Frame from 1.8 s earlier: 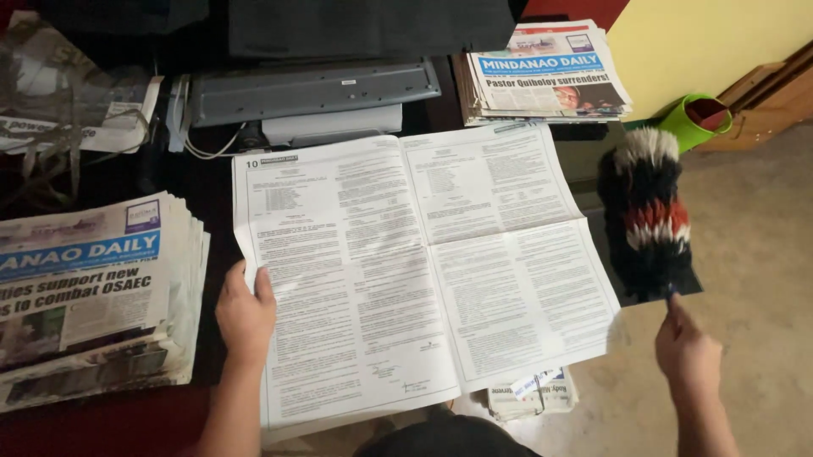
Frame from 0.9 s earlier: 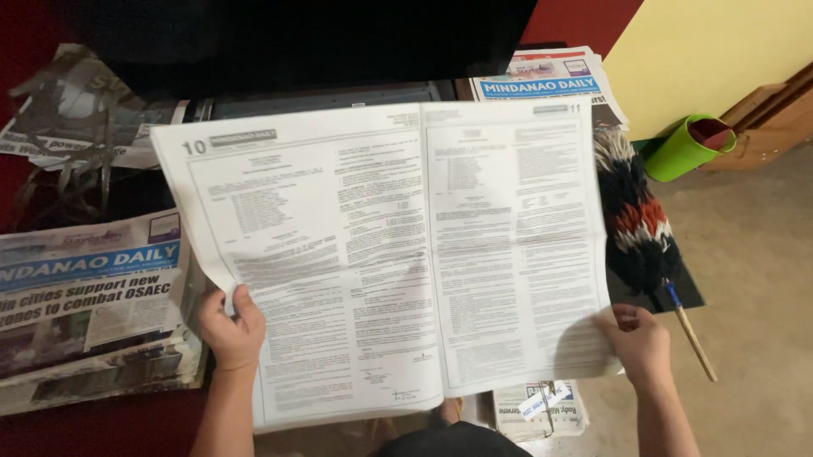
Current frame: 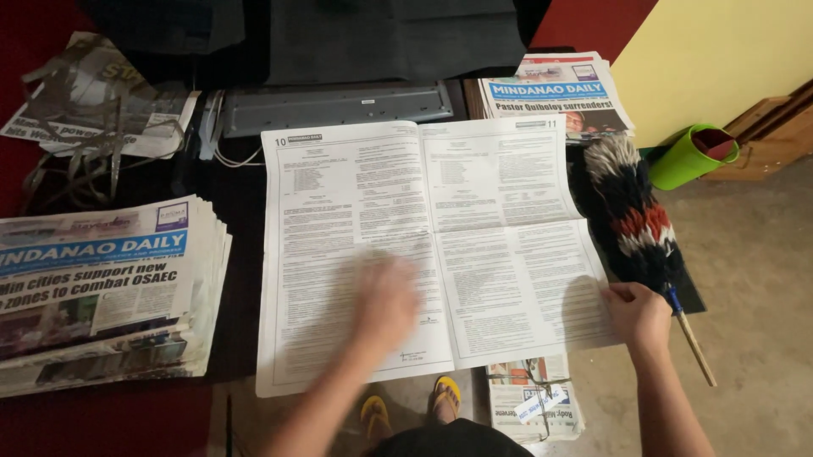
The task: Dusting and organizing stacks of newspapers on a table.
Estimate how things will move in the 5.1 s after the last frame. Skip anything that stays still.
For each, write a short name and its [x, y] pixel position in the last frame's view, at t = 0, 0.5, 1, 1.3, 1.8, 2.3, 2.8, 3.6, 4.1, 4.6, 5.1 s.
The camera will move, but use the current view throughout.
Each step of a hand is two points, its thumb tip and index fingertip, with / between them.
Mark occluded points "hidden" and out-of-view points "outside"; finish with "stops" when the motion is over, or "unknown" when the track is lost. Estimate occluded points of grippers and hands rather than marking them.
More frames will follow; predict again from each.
black, white and red yarn duster: [642, 228] [642, 228] [642, 228] [642, 228] [642, 228] [642, 228] [642, 228] [488, 210] [513, 261] [655, 240] [660, 240]
newspaper with DENR flooding headline: [432, 248] [431, 251] [433, 252] [439, 251] [447, 246] [444, 252] [435, 258] [439, 262] stops
left hand: [410, 291]/[403, 262] [460, 324]/[448, 283] [458, 326]/[447, 285] [451, 301]/[440, 270] [334, 230]/[365, 219] [296, 268]/[298, 272] [286, 288]/[264, 262] [296, 293]/[275, 265] stops
right hand: [607, 291]/[615, 286] [604, 294]/[610, 292] [617, 282]/[609, 287] [506, 326]/[503, 322] [392, 343]/[403, 340] [477, 276]/[495, 242] [596, 272]/[622, 262] [520, 290]/[514, 276] [560, 356]/[557, 337] [668, 311]/[682, 311] [615, 326]/[631, 321]

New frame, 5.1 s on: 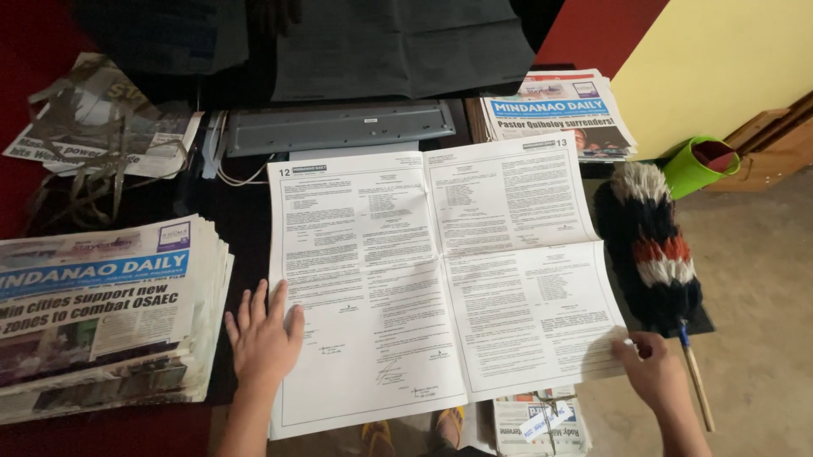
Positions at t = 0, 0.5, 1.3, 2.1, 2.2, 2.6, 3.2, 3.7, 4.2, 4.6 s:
black, white and red yarn duster: [662, 256] [662, 256] [662, 256] [662, 256] [662, 256] [662, 256] [393, 321] [393, 301] [402, 317] [657, 237]
left hand: [299, 310]/[278, 282] [298, 311]/[277, 282] [300, 305]/[282, 282] [280, 305]/[274, 314] [278, 310]/[265, 318] [288, 316]/[270, 315] [285, 300]/[270, 305] stops
right hand: [621, 344]/[637, 338] [628, 348]/[644, 341] [396, 372]/[383, 344] [466, 313]/[490, 275] [469, 311]/[495, 273] [598, 294]/[613, 281] [501, 367]/[488, 341] [488, 350]/[474, 334] [502, 359]/[489, 338] [644, 330]/[654, 312]

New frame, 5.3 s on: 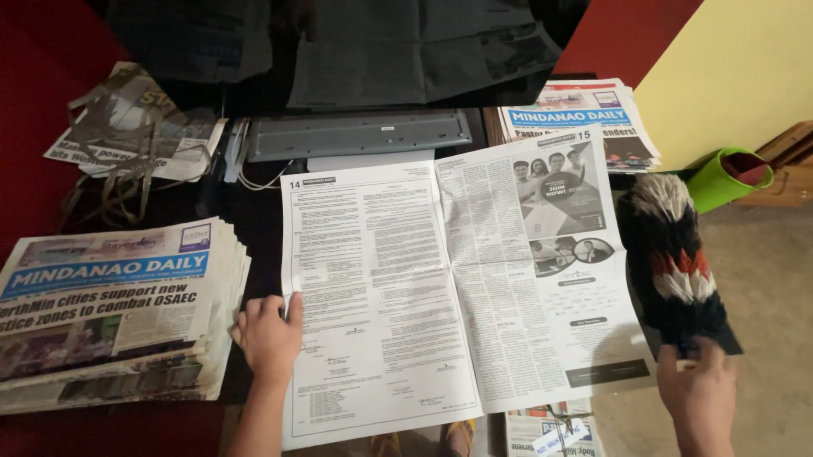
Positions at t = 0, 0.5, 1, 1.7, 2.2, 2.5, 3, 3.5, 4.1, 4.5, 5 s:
black, white and red yarn duster: [678, 267] [677, 269] [677, 269] [677, 269] [677, 269] [668, 269] [437, 262] [435, 232] [487, 348] [590, 260] [586, 268]
newspaper with DENR flooding headline: [453, 286] [454, 288] [454, 287] [392, 278] [365, 282] [368, 290] [370, 305] [370, 305] [370, 305] [384, 306] [368, 274]
left hand: [298, 299]/[283, 307] [299, 300]/[283, 308] [298, 300]/[283, 308] [294, 291]/[279, 298] [255, 292]/[286, 297] [289, 324]/[282, 329] [287, 341]/[277, 336] [291, 334]/[278, 336] [283, 340]/[272, 335] [292, 424]/[318, 375] [293, 320]/[283, 312]
right hand: [668, 349]/[706, 346] [648, 368]/[671, 360] [648, 367]/[665, 370] [442, 395]/[422, 383] [500, 339]/[503, 317] [631, 333]/[643, 325] [496, 306]/[497, 298] [488, 281]/[493, 279] [571, 355]/[574, 350] [631, 318]/[636, 308] [620, 326]/[629, 309]

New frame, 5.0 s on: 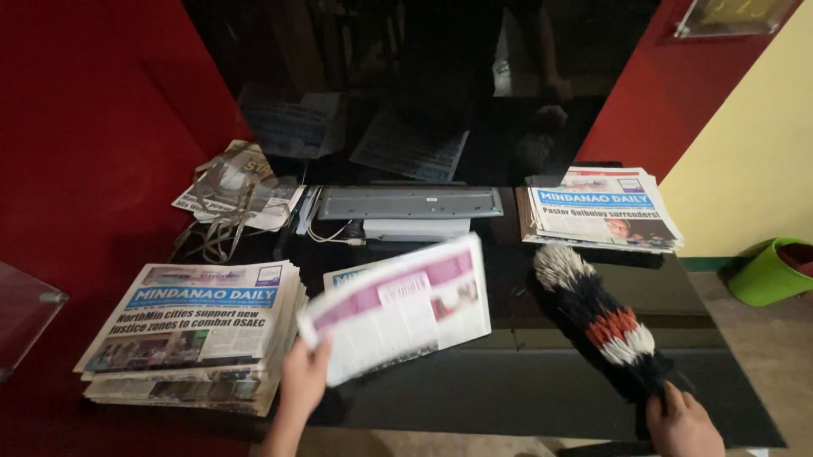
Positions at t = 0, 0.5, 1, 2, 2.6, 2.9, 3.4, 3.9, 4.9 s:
black, white and red yarn duster: [612, 329] [606, 306] [599, 305] stops
newspaper with DENR flooding headline: [399, 308] [398, 302] [423, 324] [454, 354] [448, 367] [445, 366] [440, 366] [443, 365] [462, 329]
left hand: [328, 341]/[321, 335] [442, 346]/[430, 318] [438, 383]/[423, 376] [432, 425]/[426, 413] [448, 438]/[448, 412] [448, 423]/[445, 402] [448, 420]/[440, 405] [445, 419]/[438, 405] [383, 368]/[392, 385]
right hand: [654, 398]/[664, 380] [616, 352]/[634, 331] [482, 371]/[488, 339] [472, 428]/[488, 387] [468, 410]/[473, 401] [458, 416]/[463, 408] [464, 415]/[471, 410] [473, 404]/[473, 400] [389, 448]/[395, 402]

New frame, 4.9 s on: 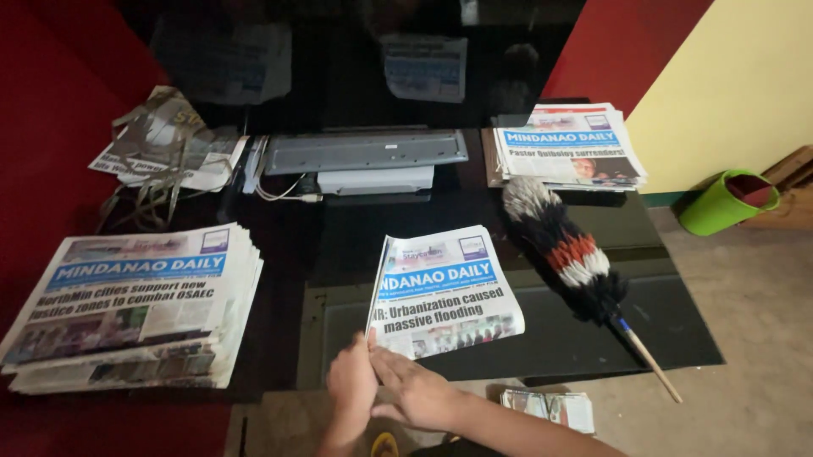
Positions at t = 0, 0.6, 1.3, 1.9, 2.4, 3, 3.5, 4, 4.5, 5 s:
newspaper with DENR flooding headline: [442, 292] [449, 294] [443, 288] [439, 317] [387, 291] [127, 303] [135, 311] [146, 296] stops
left hand: [364, 337]/[375, 353] [380, 334]/[370, 348] [377, 331]/[368, 353] [358, 355]/[360, 357] [341, 352]/[338, 334] [106, 342]/[77, 335] [115, 344]/[73, 350] [132, 342]/[75, 349] [396, 348]/[392, 343] [392, 338]/[389, 341]
right hand: [376, 415]/[379, 370] [455, 373]/[470, 323] [413, 406]/[415, 350] [503, 331]/[515, 308] [476, 337]/[467, 330] [461, 337]/[459, 335] [459, 341]/[458, 337] [472, 333]/[470, 327] [558, 199]/[560, 196] [573, 186]/[567, 184]

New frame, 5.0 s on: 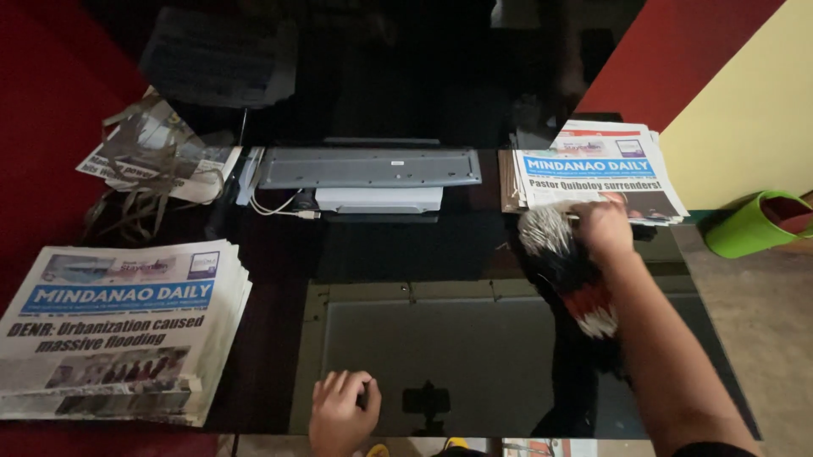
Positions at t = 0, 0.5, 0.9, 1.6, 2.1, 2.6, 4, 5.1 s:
newspaper with Pastor Quiboloy headline: [594, 174] [450, 323] [424, 350] [444, 323] [412, 375] [429, 346] [413, 349] [386, 356]
left hand: [372, 381]/[368, 384] [344, 345]/[351, 343] [348, 370]/[335, 351] [252, 363]/[251, 331] [345, 334]/[336, 324] [367, 318]/[345, 293] outside/[435, 449] [261, 421]/[276, 417]
right hand: [585, 213]/[578, 209] [444, 402]/[426, 380] [487, 388]/[501, 364] [589, 395]/[581, 381] [496, 338]/[504, 337] [509, 333]/[518, 333] [516, 320]/[509, 333] [500, 303]/[476, 319]

